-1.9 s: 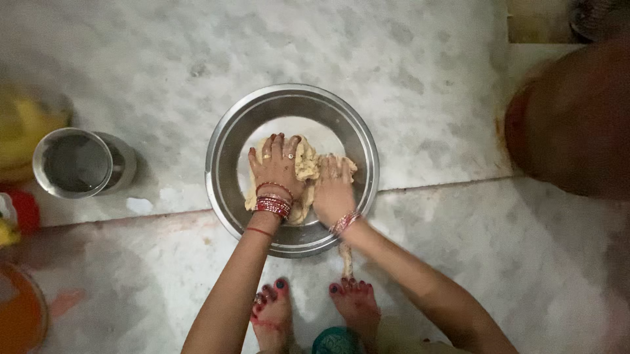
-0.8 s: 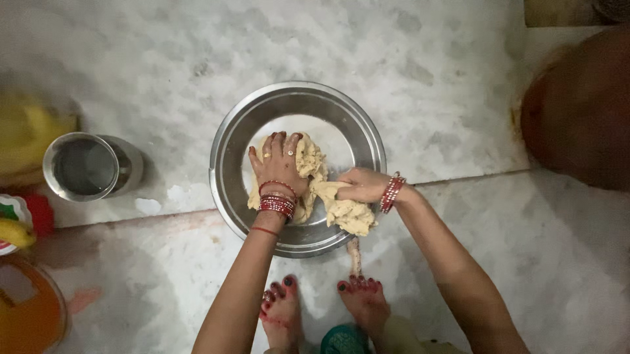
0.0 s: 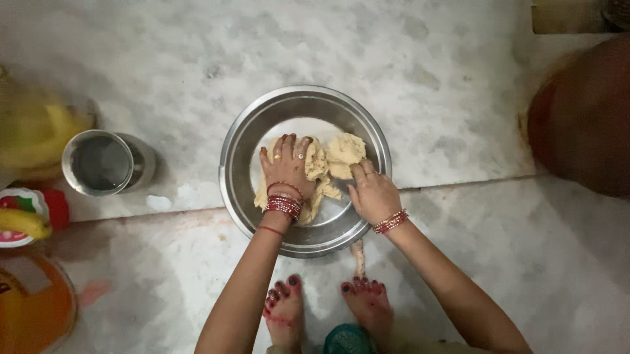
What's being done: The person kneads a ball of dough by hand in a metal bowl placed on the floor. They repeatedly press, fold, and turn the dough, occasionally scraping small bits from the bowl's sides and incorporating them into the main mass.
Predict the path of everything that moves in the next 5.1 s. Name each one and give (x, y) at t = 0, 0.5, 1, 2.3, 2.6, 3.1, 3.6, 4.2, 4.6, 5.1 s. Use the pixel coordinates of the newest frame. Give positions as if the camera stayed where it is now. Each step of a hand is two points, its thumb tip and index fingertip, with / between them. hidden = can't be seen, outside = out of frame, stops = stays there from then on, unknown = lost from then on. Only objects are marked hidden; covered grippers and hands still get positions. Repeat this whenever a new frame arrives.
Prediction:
right hand: (352, 188)/(353, 171) (334, 177)/(329, 140) (337, 162)/(336, 154) (354, 200)/(351, 147) (348, 190)/(348, 150) (350, 157)/(343, 141) (341, 183)/(337, 154) (320, 129)/(306, 119) (354, 173)/(344, 162) (348, 211)/(345, 201)

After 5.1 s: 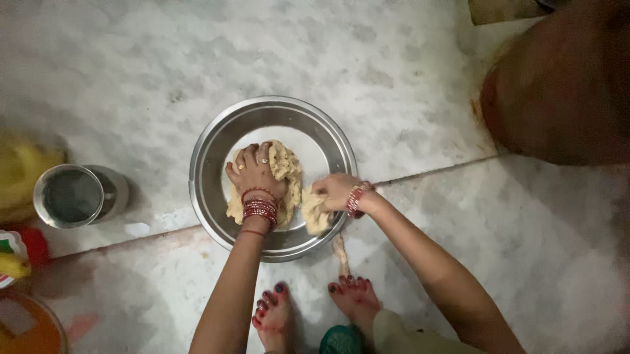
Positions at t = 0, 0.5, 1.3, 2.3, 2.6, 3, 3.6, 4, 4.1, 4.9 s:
left hand: (277, 182)/(266, 144) (285, 178)/(268, 144) (280, 182)/(268, 145) (284, 179)/(271, 140) (258, 162)/(259, 138) (277, 207)/(271, 146) (272, 167)/(255, 135) (267, 158)/(252, 131) (276, 164)/(257, 134) (281, 195)/(261, 149)
right hand: (323, 208)/(320, 198) (313, 206)/(312, 202) (320, 193)/(310, 178) (321, 190)/(299, 142) (291, 199)/(268, 162) (303, 201)/(281, 140) (276, 149)/(267, 136) (275, 138)/(267, 129) (276, 137)/(269, 132) (281, 136)/(269, 124)

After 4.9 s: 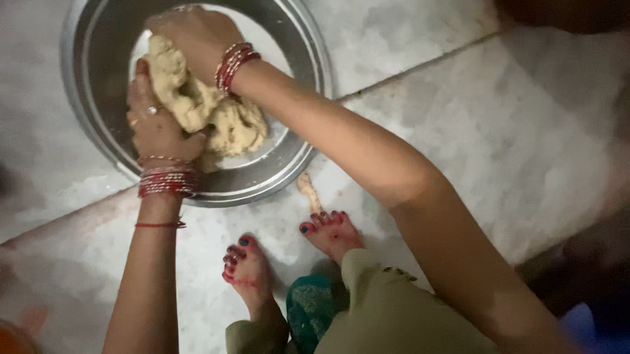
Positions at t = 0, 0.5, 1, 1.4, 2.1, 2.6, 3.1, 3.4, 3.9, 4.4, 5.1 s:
wheat dough: (202, 103) (201, 99) (211, 91) (207, 106) (201, 93) (196, 97) (201, 94) (197, 97) (189, 119) (191, 129) (211, 114)
left hand: (207, 131)/(147, 66) (202, 101)/(137, 79) (207, 120)/(158, 62) (191, 122)/(167, 78) (230, 100)/(152, 47) (214, 111)/(192, 67) (188, 70)/(190, 48) (210, 113)/(189, 55) (232, 151)/(212, 116) (242, 183)/(227, 148) (233, 142)/(174, 76)
right hand: (181, 41)/(155, 23) (220, 152)/(199, 121) (243, 110)/(220, 65) (248, 90)/(225, 57) (211, 82)/(217, 55) (236, 107)/(231, 80) (228, 153)/(227, 82) (215, 126)/(239, 71) (223, 92)/(222, 67) (218, 99)/(214, 73) (233, 116)/(222, 76)

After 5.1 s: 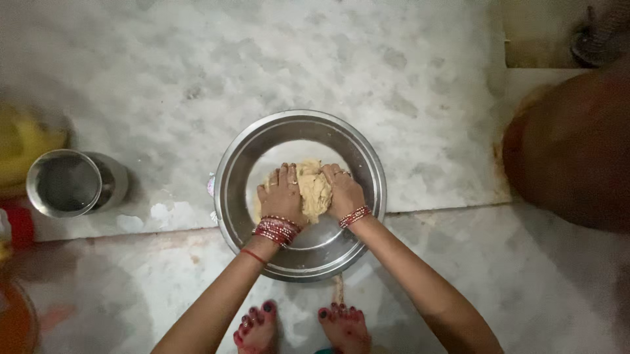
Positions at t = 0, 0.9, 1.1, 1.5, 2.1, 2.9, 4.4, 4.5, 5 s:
wheat dough: (303, 193) (295, 195) (293, 194) (299, 196) (302, 197) (307, 201) (307, 201) (307, 204) (302, 219)
wide steel bowl: (300, 196) (300, 196) (300, 196) (300, 196) (300, 196) (300, 196) (300, 196) (305, 209) (305, 219)
left hand: (310, 216)/(290, 163) (282, 187)/(288, 165) (286, 190)/(287, 162) (286, 188)/(285, 160) (285, 223)/(280, 179) (271, 190)/(270, 178) (270, 181)/(269, 173) (269, 186)/(268, 172) (276, 215)/(275, 181)
right hand: (316, 198)/(321, 171) (298, 221)/(301, 166) (297, 208)/(291, 154) (301, 168)/(299, 157) (311, 173)/(301, 160) (294, 216)/(303, 183) (293, 241)/(307, 203) (299, 242)/(306, 209) (314, 259)/(300, 237)

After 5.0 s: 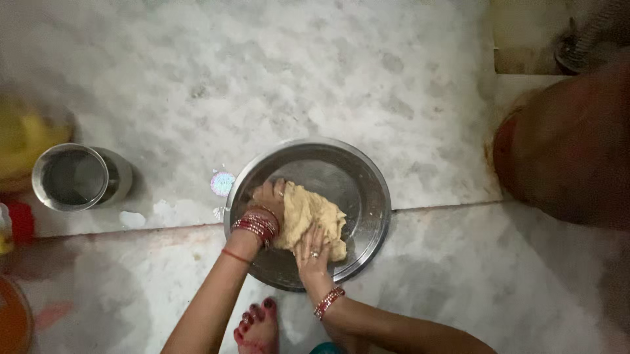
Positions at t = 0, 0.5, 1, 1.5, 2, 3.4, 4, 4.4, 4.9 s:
wheat dough: (303, 216) (311, 215) (305, 182) (309, 185) (306, 187) (299, 196) (298, 191) (302, 183) (303, 175)
wide steel bowl: (307, 213) (310, 210) (309, 185) stops
left hand: (277, 211)/(278, 178) (306, 237)/(304, 180) (303, 176)/(290, 154) (302, 175)/(293, 152) (302, 183)/(294, 161) (285, 180)/(275, 168) (287, 186)/(281, 175) (304, 221)/(302, 193) (277, 198)/(280, 167)
right hand: (315, 255)/(301, 233) (315, 261)/(305, 243) (332, 205)/(309, 189) (323, 212)/(329, 153) (323, 187)/(325, 165) (309, 206)/(300, 164) (307, 173)/(303, 161) (310, 157)/(305, 144) (319, 155)/(320, 142)

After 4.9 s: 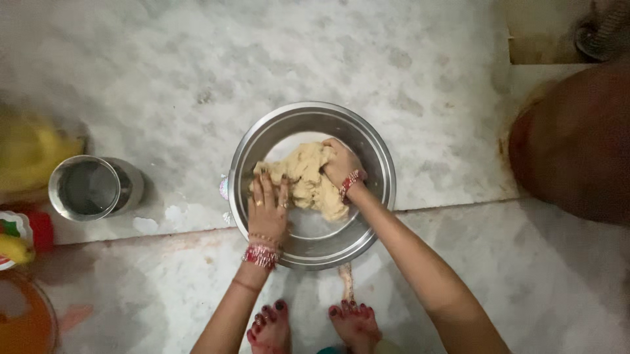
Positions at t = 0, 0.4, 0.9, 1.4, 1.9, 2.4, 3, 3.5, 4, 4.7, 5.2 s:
wheat dough: (306, 179) (311, 183) (317, 177) (318, 170) (309, 186) (313, 198) (308, 212) (310, 206) (319, 201) (333, 198) (320, 217)
wide steel bowl: (312, 185) (312, 185) (312, 185) (300, 165) (311, 178) stops
left hand: (281, 203)/(283, 171) (292, 209)/(285, 163) (317, 153)/(271, 130) (329, 170)/(317, 142) (298, 216)/(312, 207) (312, 221)/(311, 185) (323, 215)/(319, 183) (316, 215)/(322, 178) (321, 203)/(320, 171) (317, 189)/(317, 166) (331, 210)/(318, 139)
right hand: (322, 158)/(322, 145) (331, 179)/(340, 159) (327, 195)/(348, 173) (314, 198)/(334, 176) (341, 208)/(347, 154) (328, 203)/(325, 169) (326, 233)/(321, 179) (324, 214)/(334, 169) (324, 197)/(326, 178) (362, 216)/(361, 194) (397, 208)/(419, 151)

